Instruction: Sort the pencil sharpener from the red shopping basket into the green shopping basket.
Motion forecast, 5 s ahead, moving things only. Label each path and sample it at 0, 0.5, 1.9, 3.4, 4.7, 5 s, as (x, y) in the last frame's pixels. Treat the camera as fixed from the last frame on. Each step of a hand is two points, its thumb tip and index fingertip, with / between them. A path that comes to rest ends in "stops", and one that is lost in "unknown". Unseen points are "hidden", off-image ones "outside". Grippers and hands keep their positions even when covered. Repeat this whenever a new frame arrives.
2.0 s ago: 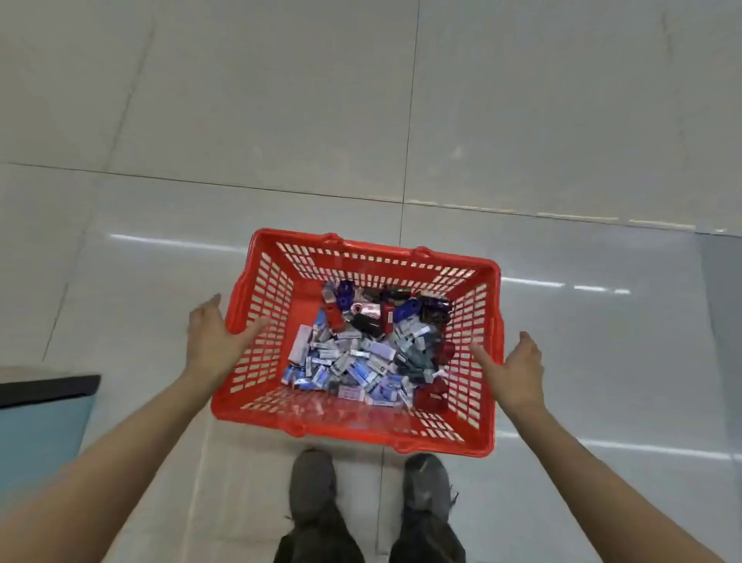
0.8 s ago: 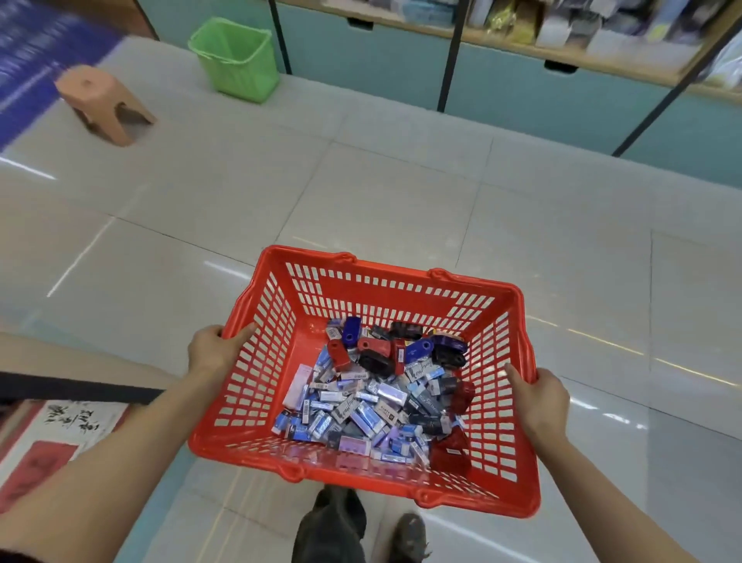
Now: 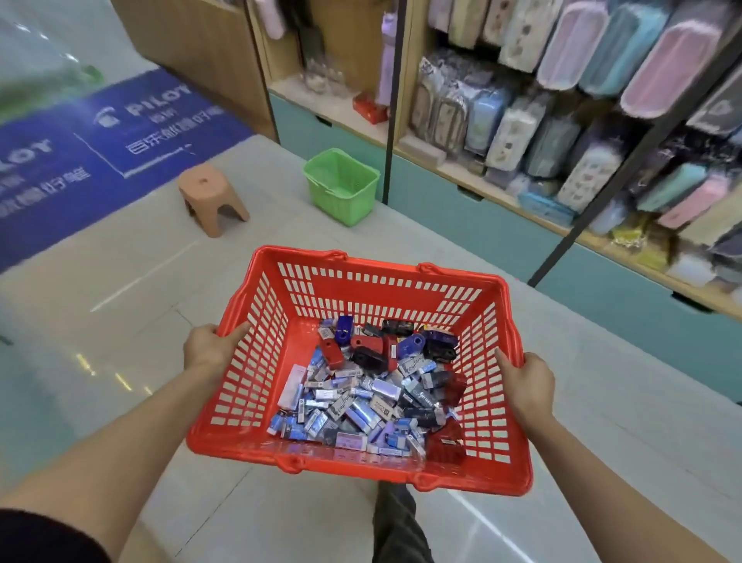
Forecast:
red shopping basket: (365, 369) (306, 187) (235, 51) (271, 135) (280, 150) (280, 150)
red pencil sharpener: (332, 354) (332, 354) (332, 354) (332, 354) (332, 354) (278, 148)
bunch of black and red pencil sharpeners: (370, 353) (370, 353) (370, 353) (370, 353) (370, 353) (288, 158)
left hand: (250, 317)/(237, 333) (214, 163)/(207, 182) (183, 24)/(178, 36) (255, 112)/(249, 117) (269, 139)/(270, 135) (280, 156)/(285, 151)
right hand: (494, 345)/(504, 354) (387, 153)/(395, 166) (287, 44)/(293, 54) (300, 140)/(297, 144) (288, 152)/(293, 152) (285, 160)/(295, 156)

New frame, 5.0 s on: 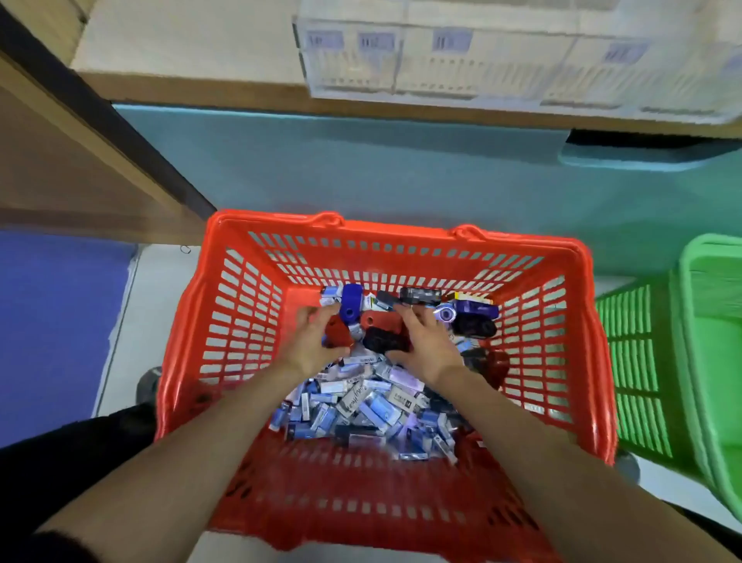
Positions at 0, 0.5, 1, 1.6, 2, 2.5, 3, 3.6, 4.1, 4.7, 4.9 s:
green shopping basket: (690, 366) (690, 366) (690, 366) (690, 366) (690, 366) (653, 366) (721, 373) stops
red pencil sharpener: (337, 332) (343, 337) (326, 339) (446, 302) outside (655, 356) (589, 353) (644, 398) stops
bunch of black and red pencil sharpeners: (384, 332) (385, 317) (382, 322) (540, 326) outside (731, 399) (654, 378) (650, 369) (646, 361) stops
bunch of red pencil sharpeners: hidden hidden hidden hidden hidden hidden hidden hidden (473, 452) (454, 393) (458, 368)
left hand: (350, 346)/(337, 300) (360, 355)/(336, 308) (347, 343)/(319, 326) (448, 299)/(448, 289) outside (643, 335)/(633, 314) (596, 347)/(570, 341) (451, 364)/(458, 355) (355, 401)/(358, 395) (352, 314)/(336, 300) (358, 303)/(338, 297)
right hand: (388, 351)/(396, 304) (389, 338)/(401, 311) (373, 340)/(393, 315) (501, 338)/(533, 299) outside (698, 395)/(717, 380) (639, 366)/(651, 374) (638, 381)/(624, 362) (480, 455)/(445, 413) (435, 388)/(447, 370) (441, 368)/(452, 347)

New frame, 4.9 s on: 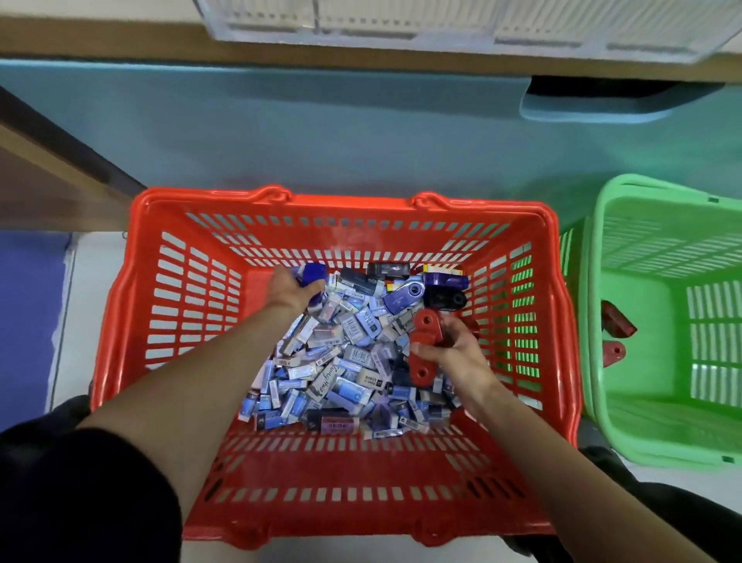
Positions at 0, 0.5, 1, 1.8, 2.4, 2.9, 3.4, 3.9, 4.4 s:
blue pencil sharpener: (312, 276) (372, 284) (662, 315) (573, 368) stops
bunch of red pencil sharpeners: (424, 346) (493, 328) (728, 349) (608, 343) stops
black pencil sharpener: (357, 280) hidden hidden hidden (357, 280) (364, 290) (363, 292) (362, 294) (540, 256)
bunch of blue and black pencil sharpeners: (445, 289) hidden hidden hidden (436, 288) (430, 294) (428, 296) (455, 301) (704, 300)
left hand: (323, 283)/(303, 277) (382, 293)/(372, 285) (663, 335)/(644, 304) (594, 334)/(603, 305) (361, 292)/(359, 264) (368, 292)/(362, 271) (387, 289)/(381, 273) (380, 318)/(361, 292) (537, 262)/(544, 261)
right hand: (410, 345)/(422, 322) (467, 322)/(484, 285) (691, 341)/(713, 327) (736, 296)/(731, 272) (436, 307)/(442, 274) (417, 314)/(441, 273) (412, 316)/(440, 294) (431, 326)/(461, 297) (635, 333)/(689, 292)

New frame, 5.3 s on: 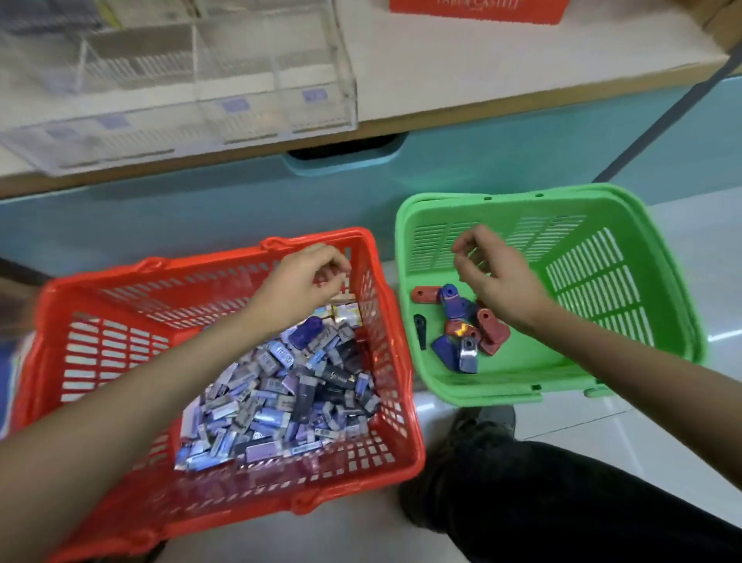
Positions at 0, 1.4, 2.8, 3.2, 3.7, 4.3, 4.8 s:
green shopping basket: (543, 293) (543, 293) (543, 293) (543, 293) (543, 293) (543, 293) (520, 295)
blue pencil sharpener: (305, 333) (286, 325) (433, 321) hidden hidden hidden hidden
red pencil sharpener: hidden (341, 373) (461, 309) stops
left hand: (339, 278)/(345, 272) (297, 334)/(281, 330) (337, 285)/(337, 270) (188, 409)/(180, 388) (225, 421)/(189, 393) (208, 361)/(209, 346) (431, 307)/(407, 280)
right hand: (453, 255)/(451, 251) (290, 378)/(317, 354) (464, 260)/(460, 256) (317, 371)/(336, 350) (238, 379)/(265, 341) (307, 343)/(301, 329) (624, 314)/(635, 321)

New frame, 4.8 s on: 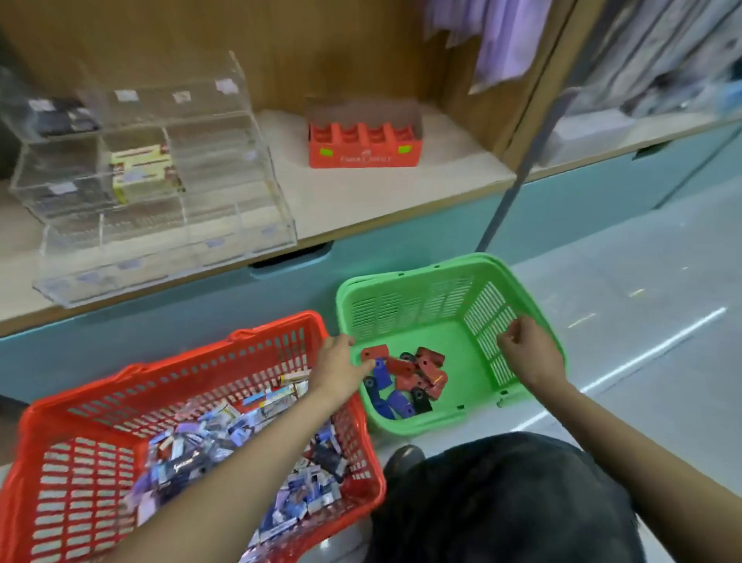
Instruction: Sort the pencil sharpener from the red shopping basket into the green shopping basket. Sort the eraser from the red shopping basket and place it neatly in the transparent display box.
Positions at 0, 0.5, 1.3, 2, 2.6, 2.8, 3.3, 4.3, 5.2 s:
green shopping basket: (446, 342) (457, 343) (494, 289) stops
bunch of dark-sleeved erasers: hidden hidden hidden (207, 477) (207, 477) (214, 473) (188, 447) (76, 313) (30, 174)
yellow and red eraser: hidden hidden hidden hidden hidden hidden hidden (110, 312) (79, 168)
gray-sleeved eraser: hidden hidden hidden hidden hidden hidden hidden (161, 270) (127, 148)
left hand: (371, 360)/(351, 344) (385, 363)/(385, 353) (183, 396)/(184, 381) (160, 434)/(157, 428) (201, 497)/(193, 441) (204, 487)/(188, 447) (187, 442)/(180, 435) (86, 325)/(65, 311) (34, 149)/(21, 153)
right hand: (498, 338)/(507, 341) (503, 389)/(506, 399) (307, 340)/(310, 337) (257, 420)/(264, 416) (271, 450)/(263, 395) (265, 450)/(265, 398) (259, 424)/(262, 398) (97, 294)/(118, 295) (105, 181)/(72, 129)

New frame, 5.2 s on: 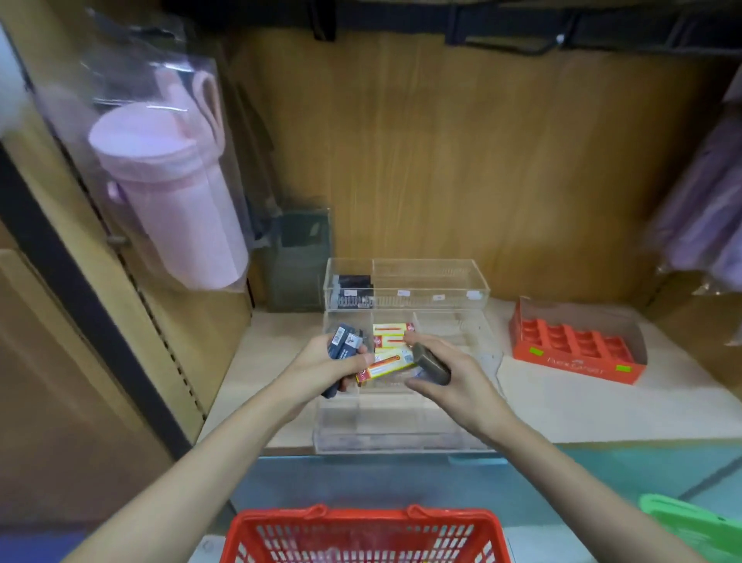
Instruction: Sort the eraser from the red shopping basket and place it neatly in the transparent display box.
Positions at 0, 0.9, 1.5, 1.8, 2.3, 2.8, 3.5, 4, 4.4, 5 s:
bunch of dark-sleeved erasers: (341, 348) (335, 320) (328, 320) (330, 324) (343, 324) (355, 343) (301, 384) (271, 409) (302, 389) (300, 349)
yellow and red eraser: (387, 366) (390, 323) stops
small blue and white eraser: hidden hidden hidden hidden (412, 321) (389, 356) (339, 393) (329, 427) stops
gray-sleeved eraser: (430, 363) (406, 319) (425, 315) (419, 314) (431, 305) (412, 338) (365, 380) (342, 409) (368, 390) (350, 354)
left hand: (375, 355)/(366, 356) (361, 316)/(353, 314) (355, 321)/(347, 314) (356, 323)/(349, 316) (373, 328)/(361, 318) (392, 354)/(383, 338) (328, 391)/(317, 387) (297, 410)/(285, 406) (330, 389)/(322, 383) (328, 343)/(318, 342)
right hand: (406, 383)/(399, 343) (416, 316)/(406, 315) (414, 325)/(415, 320) (411, 320)/(409, 317) (412, 316)/(405, 310) (388, 357)/(381, 334) (346, 396)/(358, 399) (339, 424)/(340, 420) (366, 398)/(363, 393) (355, 369)/(352, 347)

